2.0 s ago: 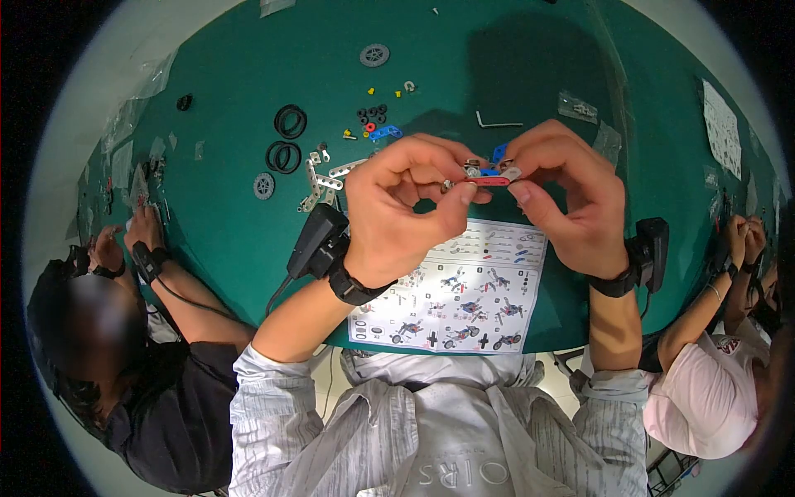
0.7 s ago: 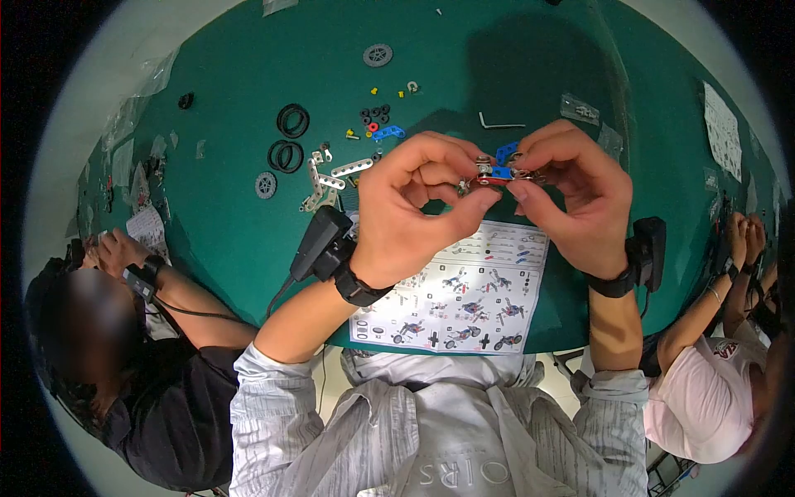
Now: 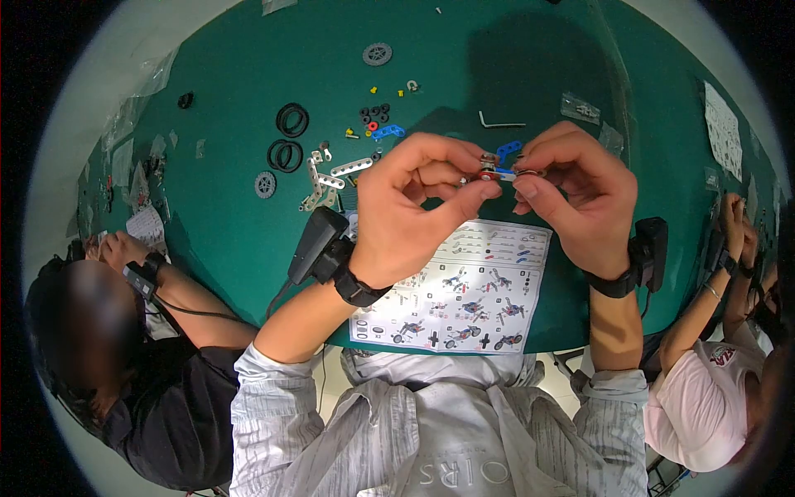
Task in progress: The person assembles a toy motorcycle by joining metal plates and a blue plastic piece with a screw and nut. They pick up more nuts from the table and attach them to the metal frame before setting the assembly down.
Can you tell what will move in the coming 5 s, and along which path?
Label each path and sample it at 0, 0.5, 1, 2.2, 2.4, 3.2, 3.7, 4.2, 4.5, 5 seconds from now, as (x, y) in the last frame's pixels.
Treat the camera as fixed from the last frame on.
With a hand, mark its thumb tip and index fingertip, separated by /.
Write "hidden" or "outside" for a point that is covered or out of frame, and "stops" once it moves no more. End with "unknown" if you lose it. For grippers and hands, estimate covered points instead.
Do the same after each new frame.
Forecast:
metal and blue toy motorcycle frame assembly: (503, 173) (506, 171) (504, 170) (481, 135) (479, 132) (496, 167) (507, 184) (512, 178) (514, 182) (508, 179)
red three-hole strip: (487, 178) (485, 178) hidden hidden hidden hidden hidden (414, 147) stops
left hand: (483, 195)/(472, 162) (488, 196)/(478, 165) (473, 180)/(467, 159) (457, 138)/(455, 130) (455, 139)/(454, 128) (471, 173)/(466, 159) (479, 192)/(472, 176) (486, 185)/(483, 168) (493, 192)/(488, 175) (482, 185)/(479, 172)
right hand: (518, 189)/(521, 166) (522, 180)/(524, 158) (534, 181)/(534, 155) unknown

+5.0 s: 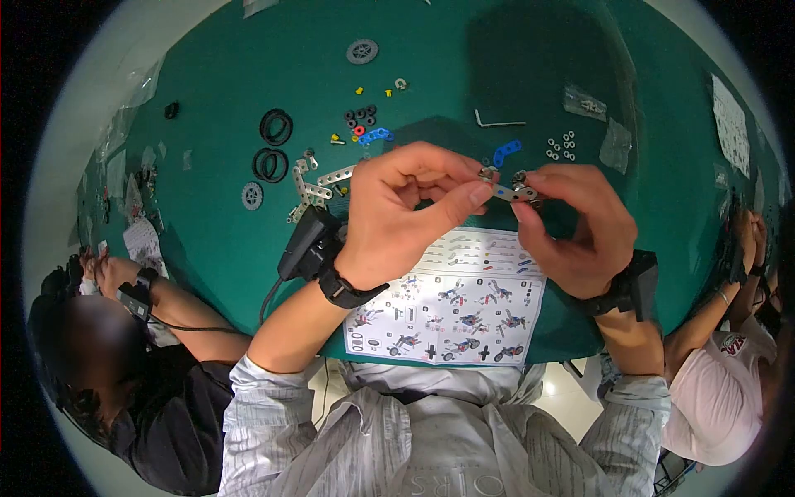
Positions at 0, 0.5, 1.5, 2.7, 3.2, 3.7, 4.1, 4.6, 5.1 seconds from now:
metal and blue toy motorcycle frame assembly: (507, 189) (505, 185) (515, 214) (516, 226) (516, 220) (513, 212) (508, 199) (479, 154) (438, 146)
left hand: (477, 195)/(474, 181) (476, 203)/(472, 182) (484, 237)/(476, 218) (479, 247)/(469, 220) (482, 241)/(479, 217) (485, 229)/(485, 211) (479, 202)/(473, 188) (438, 167)/(431, 143) (410, 156)/(387, 142)
right hand: (516, 208)/(535, 179) (525, 207)/(536, 169) (535, 229)/(548, 233) (524, 243)/(543, 245) (527, 240)/(546, 239) (529, 232)/(540, 226) (522, 226)/(530, 207) (551, 202)/(546, 170) (559, 173)/(560, 153)

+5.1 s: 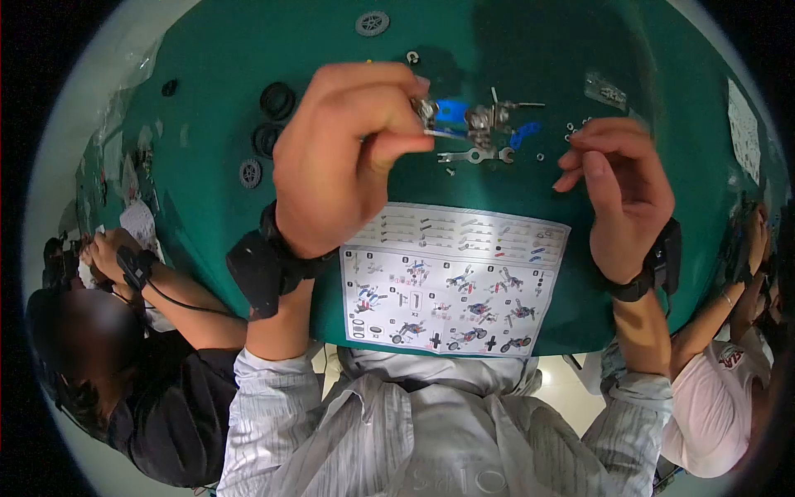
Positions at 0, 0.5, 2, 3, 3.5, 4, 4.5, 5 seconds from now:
metal and blue toy motorcycle frame assembly: (461, 118) (465, 121) (518, 194) (522, 207) (521, 207) (532, 214) (535, 209) (538, 227)
left hand: (429, 128)/(404, 111) (434, 137)/(412, 115) (497, 230)/(506, 205) (494, 236)/(504, 211) (489, 237)/(505, 210) (487, 245)/(510, 219) (497, 243)/(516, 216) (498, 251)/(507, 232)
right hand: (583, 159)/(586, 137) (539, 168)/(537, 153) (531, 211)/(539, 193) (529, 223)/(532, 206) (529, 223)/(532, 206) (527, 231)/(538, 216) (532, 229)/(535, 214) (530, 251)/(544, 229)

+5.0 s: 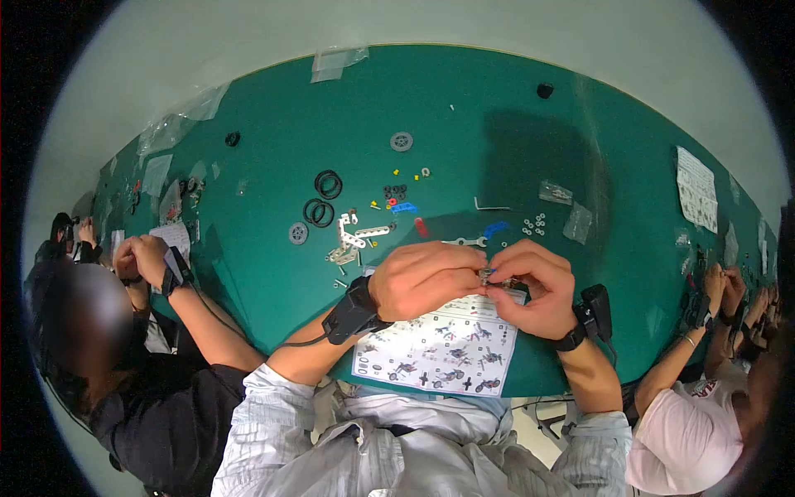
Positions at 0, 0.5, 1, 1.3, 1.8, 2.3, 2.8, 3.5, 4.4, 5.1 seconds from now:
metal and blue toy motorcycle frame assembly: (492, 277) (496, 282) (500, 285) (500, 284) (497, 285) (498, 289) (495, 293) stops
left hand: (469, 294)/(473, 278) (472, 294)/(478, 281) (473, 295)/(480, 279) (474, 294)/(482, 278) (475, 296)/(479, 282) (472, 302)/(477, 283) (471, 304)/(480, 287) (470, 312)/(480, 297) (471, 305)/(479, 290) (477, 310)/(482, 290)
right hand: (488, 293)/(495, 277) (493, 293)/(499, 282) (494, 292)/(501, 282) (495, 291)/(500, 282) (493, 295)/(498, 285) (493, 299)/(498, 289) (492, 302)/(497, 292) (492, 314)/(495, 302) (489, 306)/(498, 297) (491, 306)/(500, 297)

